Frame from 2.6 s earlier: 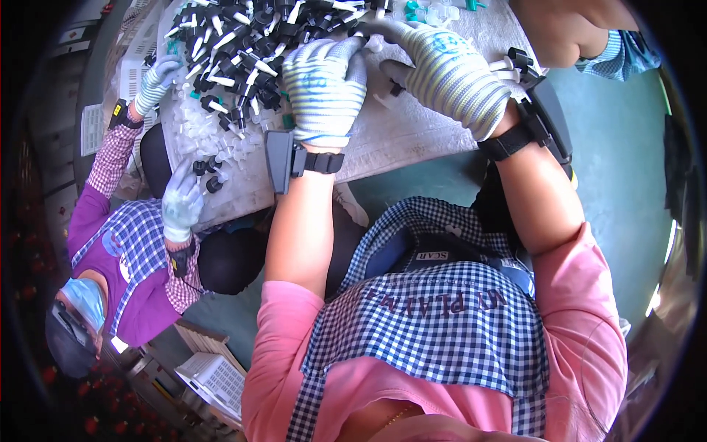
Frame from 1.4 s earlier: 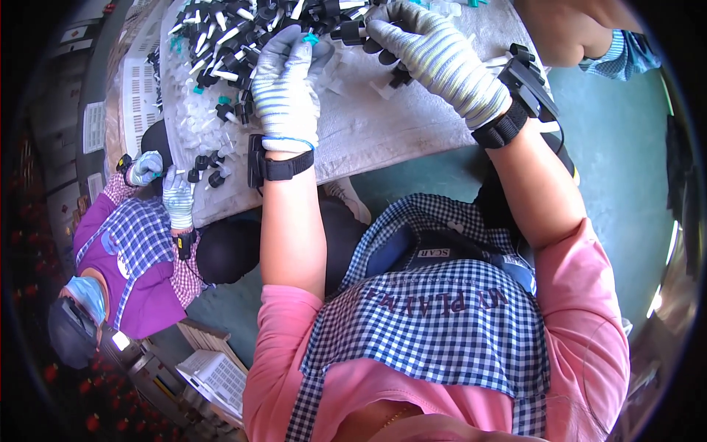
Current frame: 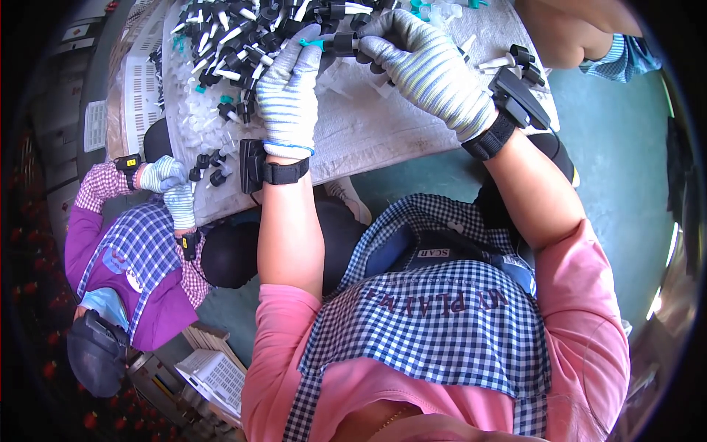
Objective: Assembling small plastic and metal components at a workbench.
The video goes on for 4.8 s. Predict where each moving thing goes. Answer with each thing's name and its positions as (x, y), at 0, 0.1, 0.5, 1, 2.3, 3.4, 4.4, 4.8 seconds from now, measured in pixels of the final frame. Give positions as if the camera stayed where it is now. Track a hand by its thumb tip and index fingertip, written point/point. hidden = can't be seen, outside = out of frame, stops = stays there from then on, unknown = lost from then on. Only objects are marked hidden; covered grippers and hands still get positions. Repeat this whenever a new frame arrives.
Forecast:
black pump body with white stem: (345, 44) (343, 49) (322, 114) hidden hidden (431, 60) stops
teal pump head: (314, 44) (313, 47) (295, 108) hidden hidden (403, 123) (403, 123) hidden
left hand: (316, 48)/(311, 31) (316, 50)/(312, 33) (260, 56)/(321, 70) (339, 86)/(337, 60) (364, 93)/(359, 71) (365, 70)/(362, 46) (375, 62)/(374, 31) (340, 67)/(326, 51)
right hand: (362, 44)/(363, 44) (358, 51)/(361, 51) (336, 126)/(340, 114) (334, 141)/(323, 112) (348, 147)/(343, 135) (419, 12)/(413, 6) (396, 16)/(392, 6) (364, 90)/(355, 72)

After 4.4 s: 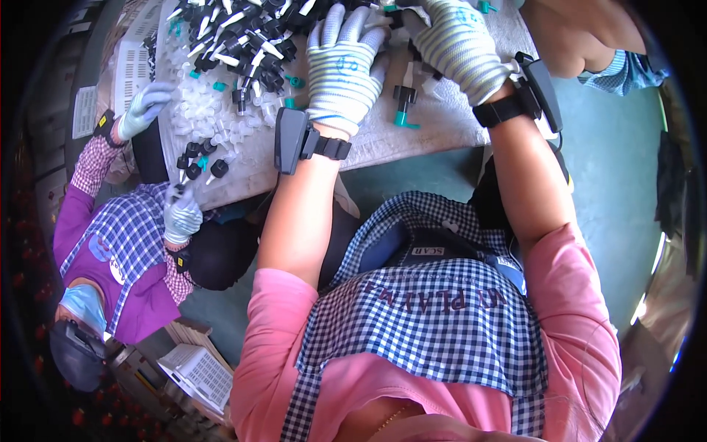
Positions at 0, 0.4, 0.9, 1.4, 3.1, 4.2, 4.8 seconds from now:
black pump body with white stem: hidden hidden hidden hidden (353, 96) (331, 84) (347, 41)
left hand: (381, 58)/(384, 27) (346, 60)/(333, 42) (266, 78)/(220, 79) (285, 49)/(254, 38) (334, 113)/(331, 89) (274, 75)/(291, 60) (362, 112)/(349, 95)
right hand: (410, 13)/(407, 4) (369, 84)/(362, 66) (384, 61)/(372, 46) (370, 76)/(356, 51) (352, 81)/(358, 80) (353, 71)/(347, 81) (393, 47)/(370, 49)

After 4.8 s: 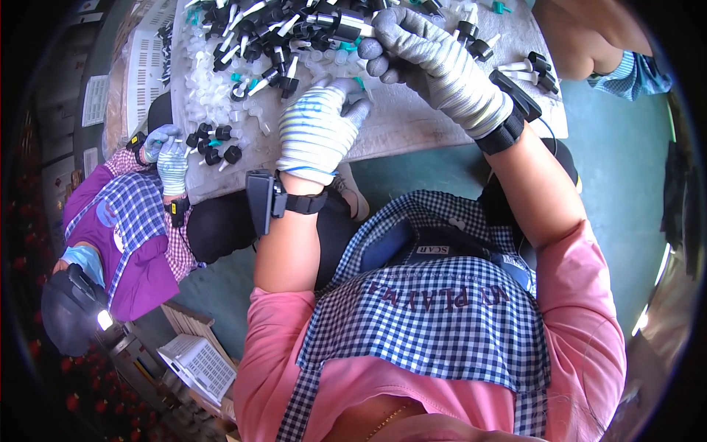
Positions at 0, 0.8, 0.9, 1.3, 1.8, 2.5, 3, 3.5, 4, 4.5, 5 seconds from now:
black pump body with white stem: (347, 27) (326, 49) (326, 48) (326, 54) (326, 54) (331, 74) (335, 85) (341, 122) (348, 113) (355, 104) (363, 95)
clear pump head: hidden (295, 50) (295, 49) (293, 52) (293, 52) (300, 55) (318, 60) (319, 120) (326, 109) (333, 97) (341, 85)
left hand: (367, 104)/(356, 88) (290, 59)/(291, 49) (286, 56)/(287, 45) (275, 58)/(280, 43) (276, 61)/(280, 45) (294, 59)/(290, 46) (308, 67)/(302, 55) (303, 60)/(316, 61) (387, 73)/(368, 72) (393, 73)/(367, 74) (309, 55)/(319, 50)
right hand: (389, 30)/(370, 36) (357, 46)/(350, 57) (356, 46)/(349, 57) (353, 51)/(347, 61) (355, 53)/(348, 62) (338, 91)/(324, 69) (340, 102)/(326, 65) (348, 129)/(329, 105) (350, 148)/(349, 131) (356, 140)/(351, 130) (351, 108)/(355, 80)

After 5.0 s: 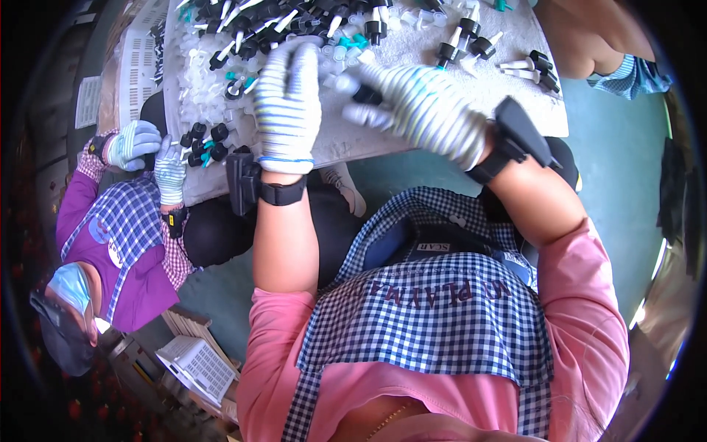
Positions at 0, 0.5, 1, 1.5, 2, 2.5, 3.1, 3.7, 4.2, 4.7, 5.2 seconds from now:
black pump body with white stem: (368, 95) (409, 55) hidden hidden hidden hidden hidden (417, 45) stops
clear pump head: (345, 84) (394, 49) hidden hidden hidden hidden hidden (395, 56) stops
black pump body with white stem: hidden hidden hidden (331, 45) (375, 53) (367, 33) (366, 38) (331, 97) (341, 92) (350, 86) (358, 85)
clear pump head: hidden hidden hidden hidden hidden hidden (329, 52) (339, 66) (347, 78) hidden hidden
left hand: (311, 52)/(321, 47) (289, 55)/(282, 38) (303, 42)/(294, 32) (352, 47)/(350, 38) (375, 95)/(363, 73) (345, 69)/(333, 57) (342, 61)/(338, 46) (373, 86)/(356, 60) (372, 85)/(362, 59) (322, 62)/(325, 51) (316, 110)/(314, 90)
right hand: (356, 109)/(359, 79) (417, 52)/(403, 30) (386, 61)/(379, 40) (362, 61)/(363, 36) (389, 45)/(391, 35) (403, 17)/(400, 27) (399, 20)/(395, 32) (359, 104)/(361, 88) (360, 97)/(354, 65) (342, 107)/(343, 73) (352, 103)/(352, 78)

